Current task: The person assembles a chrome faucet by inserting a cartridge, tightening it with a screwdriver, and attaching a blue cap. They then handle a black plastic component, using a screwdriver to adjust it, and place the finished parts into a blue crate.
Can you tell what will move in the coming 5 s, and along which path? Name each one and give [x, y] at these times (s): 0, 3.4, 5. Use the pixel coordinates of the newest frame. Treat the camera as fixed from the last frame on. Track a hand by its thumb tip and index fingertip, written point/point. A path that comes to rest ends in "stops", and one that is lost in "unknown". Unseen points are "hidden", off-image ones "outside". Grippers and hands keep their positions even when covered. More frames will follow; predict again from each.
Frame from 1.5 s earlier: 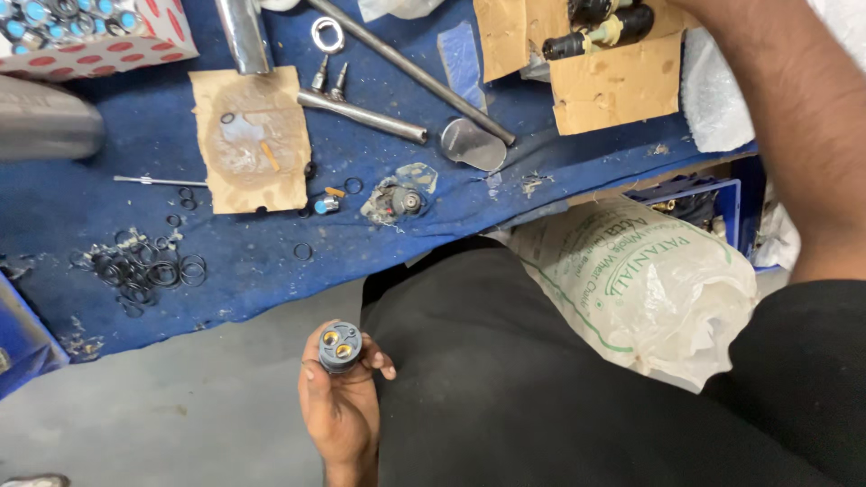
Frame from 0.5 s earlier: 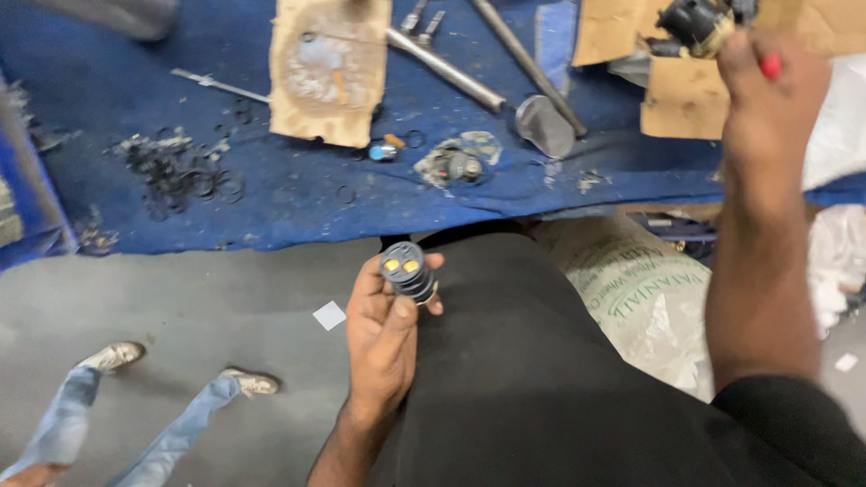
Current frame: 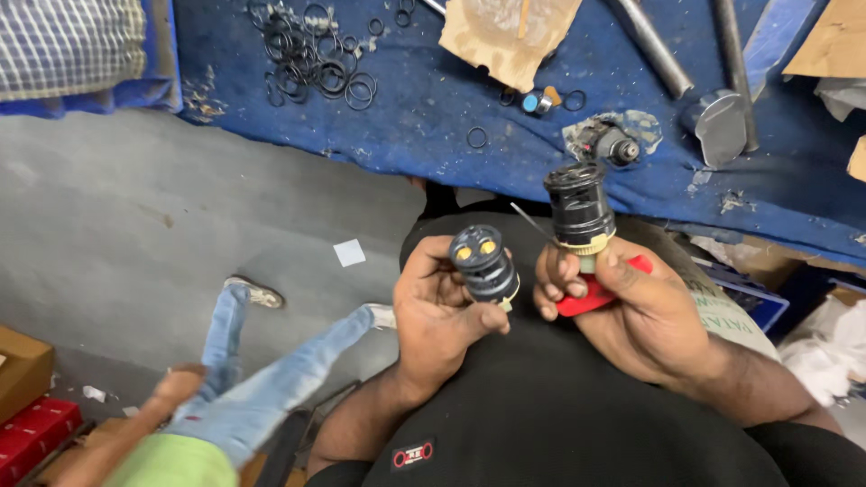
black faucet cartridge with brass ports: [484, 266] [451, 293] [376, 123]
red-handled screwdriver: [585, 289] outside outside
left hand: [501, 310]/[475, 247] [416, 270]/[480, 288] [390, 130]/[381, 101]
right hand: [616, 251]/[571, 279] outside outside

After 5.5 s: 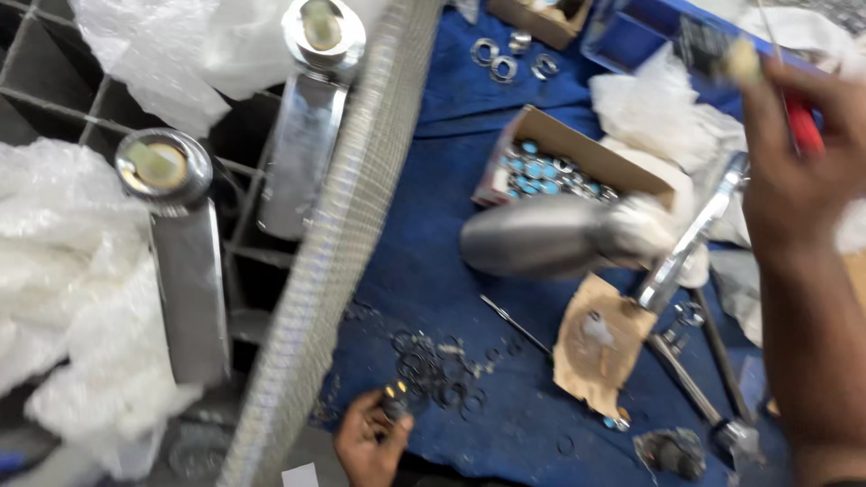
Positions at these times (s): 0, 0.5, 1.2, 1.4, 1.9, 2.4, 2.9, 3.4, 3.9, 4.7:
black faucet cartridge with brass ports: [394, 403] outside outside outside outside outside outside outside outside outside
wider black faucet cartridge: [712, 51] outside outside outside outside outside outside outside outside outside
red-handled screwdriver: [798, 115] outside outside outside outside outside outside outside outside outside
left hand: [407, 418]/[383, 390] outside outside outside outside outside outside outside outside outside
right hand: [764, 115]/[774, 104] outside outside outside outside outside outside outside outside outside

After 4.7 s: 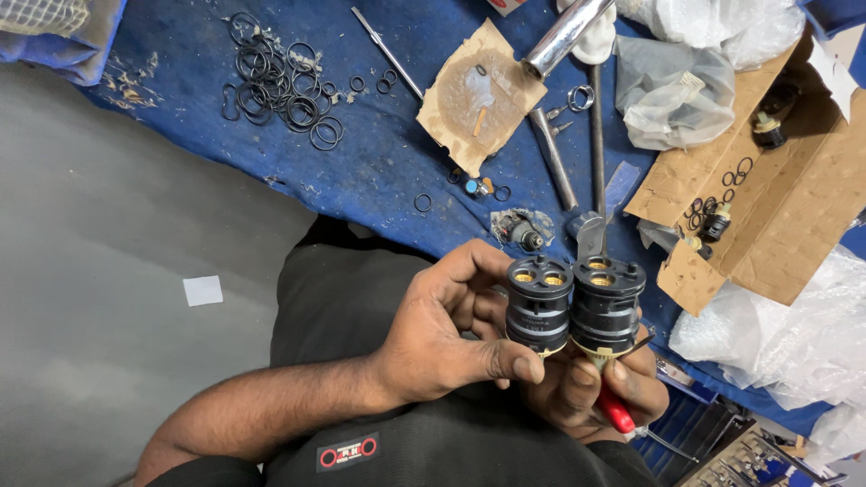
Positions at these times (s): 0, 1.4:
black faucet cartridge with brass ports: [539, 306] [380, 183]
wider black faucet cartridge: [605, 306] [529, 87]
red-handled screwdriver: [612, 402] [553, 96]
left hand: [529, 364]/[526, 283] [362, 199]/[391, 167]
right hand: [591, 368]/[618, 368] [534, 96]/[544, 88]

